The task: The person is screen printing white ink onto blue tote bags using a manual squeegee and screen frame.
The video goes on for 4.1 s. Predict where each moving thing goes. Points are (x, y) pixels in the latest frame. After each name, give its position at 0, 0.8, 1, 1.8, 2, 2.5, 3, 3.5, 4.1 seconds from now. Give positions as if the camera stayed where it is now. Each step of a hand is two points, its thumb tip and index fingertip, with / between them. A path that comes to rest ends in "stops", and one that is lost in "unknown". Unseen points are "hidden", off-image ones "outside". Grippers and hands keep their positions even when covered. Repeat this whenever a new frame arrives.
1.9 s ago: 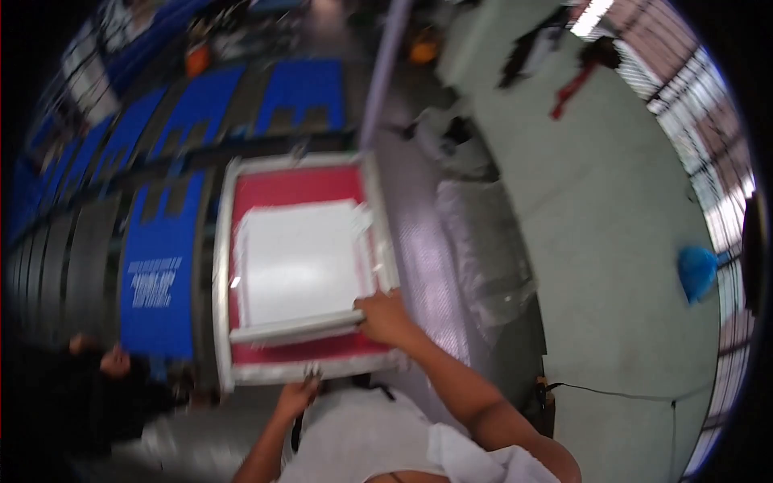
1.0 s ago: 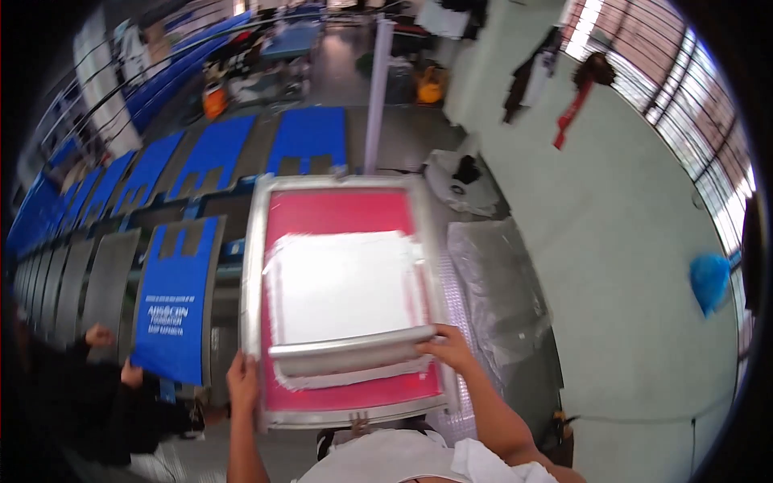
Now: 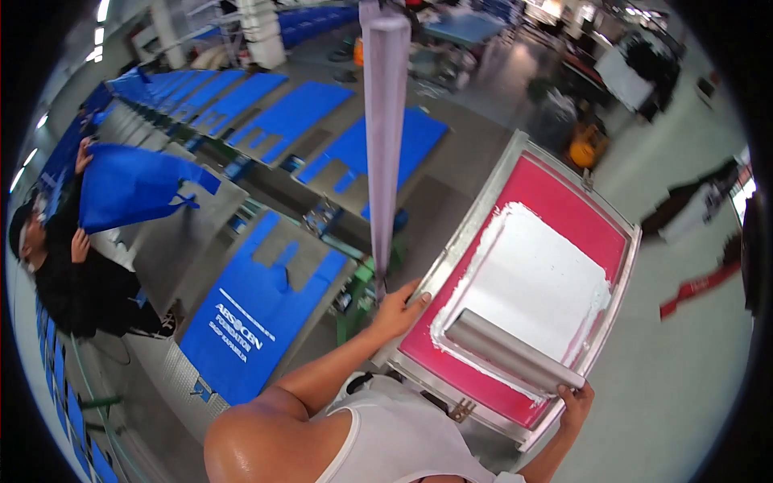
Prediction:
aluminum screen printing frame with red mesh: (527, 286) (441, 68) (433, 46) (405, 40) (400, 49) (415, 48) (404, 58) (400, 62) (399, 64)
metal-handled squeegee: (515, 353) (438, 117) (433, 88) (413, 76) (410, 83) (418, 75) (406, 82) stops
left hand: (426, 298)/(418, 280) (383, 139)/(369, 145) (390, 106)/(377, 114) (391, 90)/(381, 96) (402, 106)/(394, 113) (455, 100)/(452, 113) (441, 116)/(439, 129) (438, 119)/(438, 135) (435, 123)/(434, 138)
right hand: (562, 388)/(569, 378) (471, 104)/(465, 97) (461, 75)/(456, 71) (429, 63)/(424, 59) (419, 65)/(413, 63) (405, 58)/(399, 59) (392, 60)/(386, 63) (390, 63)/(383, 66) (390, 64)/(381, 68)

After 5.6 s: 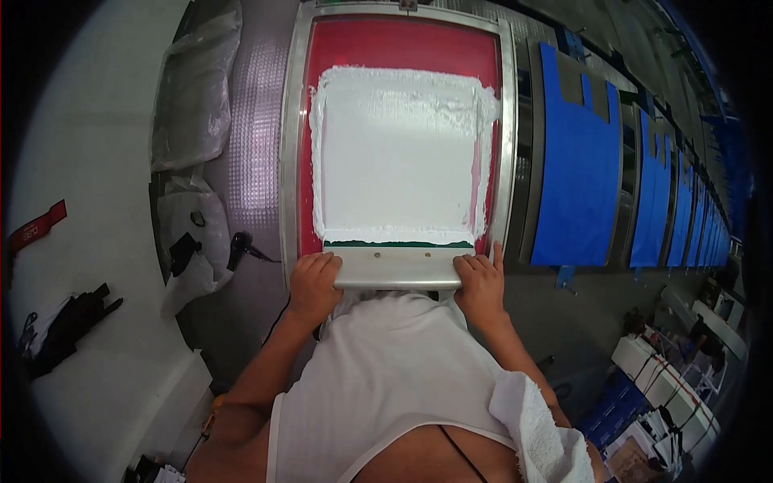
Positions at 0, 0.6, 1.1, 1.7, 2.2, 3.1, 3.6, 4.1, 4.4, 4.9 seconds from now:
aluminum screen printing frame with red mesh: (401, 142) (401, 142) (401, 142) (401, 142) (401, 142) (378, 137) (382, 129) stops
metal-handled squeegee: (397, 268) (394, 245) (392, 87) (386, 97) (381, 50) (379, 238) (403, 171) (386, 90) (384, 79) (384, 239)
left hand: (337, 269)/(343, 252) (326, 244)/(329, 227) (332, 100)/(328, 90) (326, 106)/(328, 91) (350, 236)/(342, 238) (387, 277)/(383, 295) (386, 271)/(381, 287) (371, 263)/(356, 256) (332, 89)/(327, 60) (320, 248)/(323, 231)
right hand: (472, 272)/(459, 254) (477, 246)/(463, 226) (468, 110)/(458, 96) (462, 116)/(452, 103) (462, 56)/(447, 43) (427, 246)/(412, 232) (465, 187)/(448, 166) (428, 105)/(413, 92) (451, 82)/(441, 68) (464, 248)/(450, 228)

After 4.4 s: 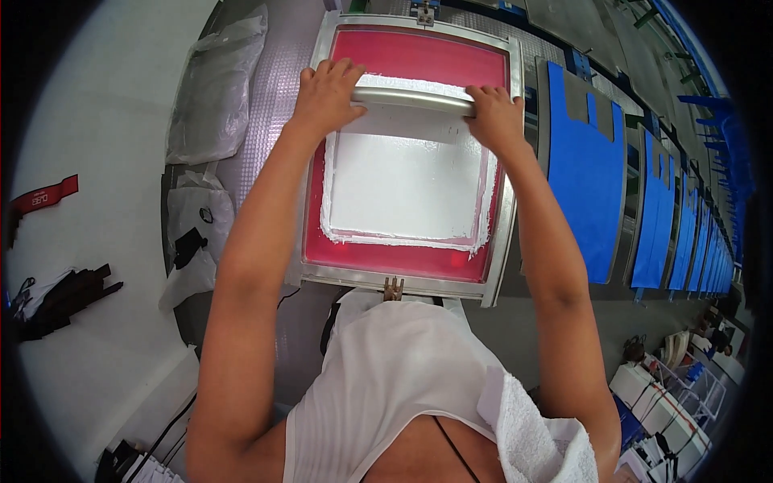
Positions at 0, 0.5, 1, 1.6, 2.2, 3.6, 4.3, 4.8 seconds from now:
aluminum screen printing frame with red mesh: (408, 155) (408, 155) (408, 155) (408, 155) (408, 155) (406, 146) (406, 153) (556, 187)
metal-handled squeegee: (413, 106) (400, 264) (413, 113) (407, 162) (409, 57) (390, 257) (411, 208) (580, 250)
left hand: (362, 111)/(360, 82) (337, 268)/(342, 252) (348, 119)/(351, 106) (343, 163)/(348, 149) (346, 130)/(332, 110) (395, 291)/(387, 309) (285, 197)/(287, 190) (491, 226)/(477, 211)
right hand: (477, 115)/(468, 100) (476, 279)/(465, 259) (483, 135)/(474, 119) (483, 187)/(472, 167) (492, 81)/(482, 65) (447, 271)/(437, 248) (476, 221)/(479, 210) (616, 268)/(618, 255)

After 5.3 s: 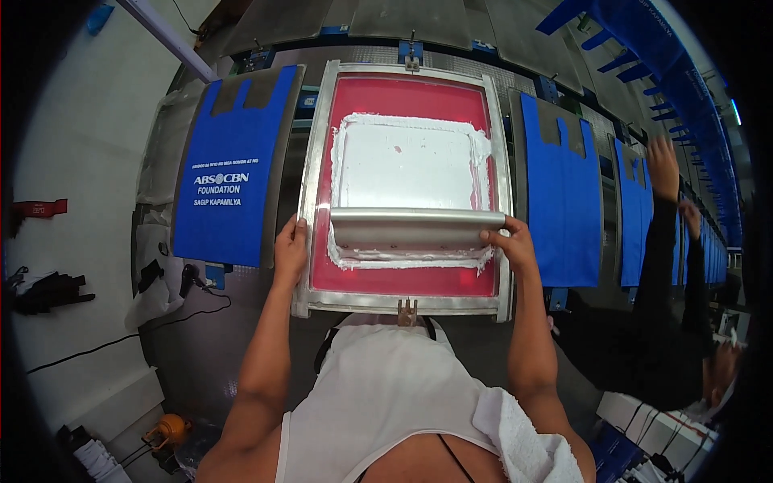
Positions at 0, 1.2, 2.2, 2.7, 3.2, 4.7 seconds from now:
metal-handled squeegee: (417, 228) (419, 254) (413, 282) (415, 157) (412, 249) (407, 110)
left hand: (303, 220)/(300, 213) (323, 235)/(311, 215) (357, 291)/(362, 271) (360, 164)/(363, 155) (353, 254)/(361, 237) (402, 319)/(392, 328)
right hand: (483, 236)/(484, 223) (487, 266)/(485, 247) (481, 293)/(471, 273) (477, 174)/(468, 162) (475, 262)/(464, 245) (471, 119)/(456, 110)

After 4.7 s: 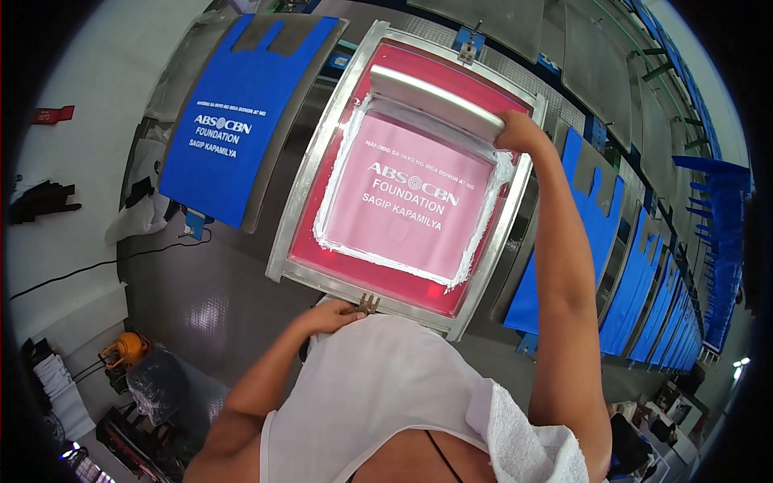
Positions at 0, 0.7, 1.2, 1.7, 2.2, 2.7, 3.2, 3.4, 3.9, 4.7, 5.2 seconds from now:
aluminum screen printing frame with red mesh: (411, 179) (412, 180) (416, 183) (421, 182) (526, 237) (562, 255) (553, 262) (555, 259) (560, 252) stops
metal-handled squeegee: (436, 103) (386, 244) (390, 268) (406, 233) (525, 289) (566, 296) (557, 294) (556, 295) (575, 299) (549, 333) (586, 232)
left hand: (363, 315)/(353, 319) (372, 329)/(364, 341) (365, 308)/(357, 320) (282, 185)/(278, 178) (426, 245)/(420, 227) (507, 272)/(493, 256) (502, 267)/(489, 251) (505, 270)/(490, 253) (549, 287)/(556, 279) (515, 338)/(526, 325) (563, 228)/(561, 215)
right hand: (500, 136)/(489, 119) (440, 264)/(425, 238) (451, 294)/(454, 277) (455, 261)/(465, 260) (566, 320)/(570, 309) (598, 316)/(599, 306) (590, 315)/(591, 304) (588, 315)/(589, 305) (597, 314)/(596, 303) (572, 351)/(571, 338) (604, 255)/(604, 245)

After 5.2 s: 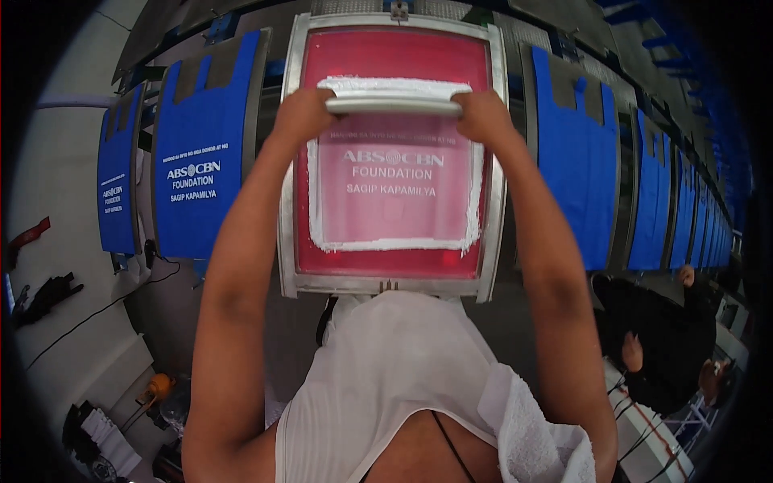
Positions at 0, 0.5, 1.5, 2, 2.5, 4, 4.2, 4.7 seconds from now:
aluminum screen printing frame with red mesh: (394, 151) (394, 151) (394, 151) (391, 153) (390, 153) (495, 164) (558, 178) (567, 184)
metal-handled squeegee: (394, 109) (392, 190) (396, 94) (384, 75) (380, 115) (511, 226) (572, 235) (583, 226)
left hand: (338, 123)/(331, 110) (331, 206)/(334, 184) (340, 107)/(332, 90) (390, 309)/(385, 317) (396, 313)/(394, 326) (376, 216)/(370, 202) (484, 215)/(468, 200) (508, 223)/(490, 210)
right hand: (463, 126)/(457, 113) (464, 203)/(455, 185) (467, 108)/(454, 91) (454, 84)/(439, 67) (435, 128)/(415, 106) (572, 243)/(572, 229) (615, 251)/(614, 238) (618, 237)/(617, 227)

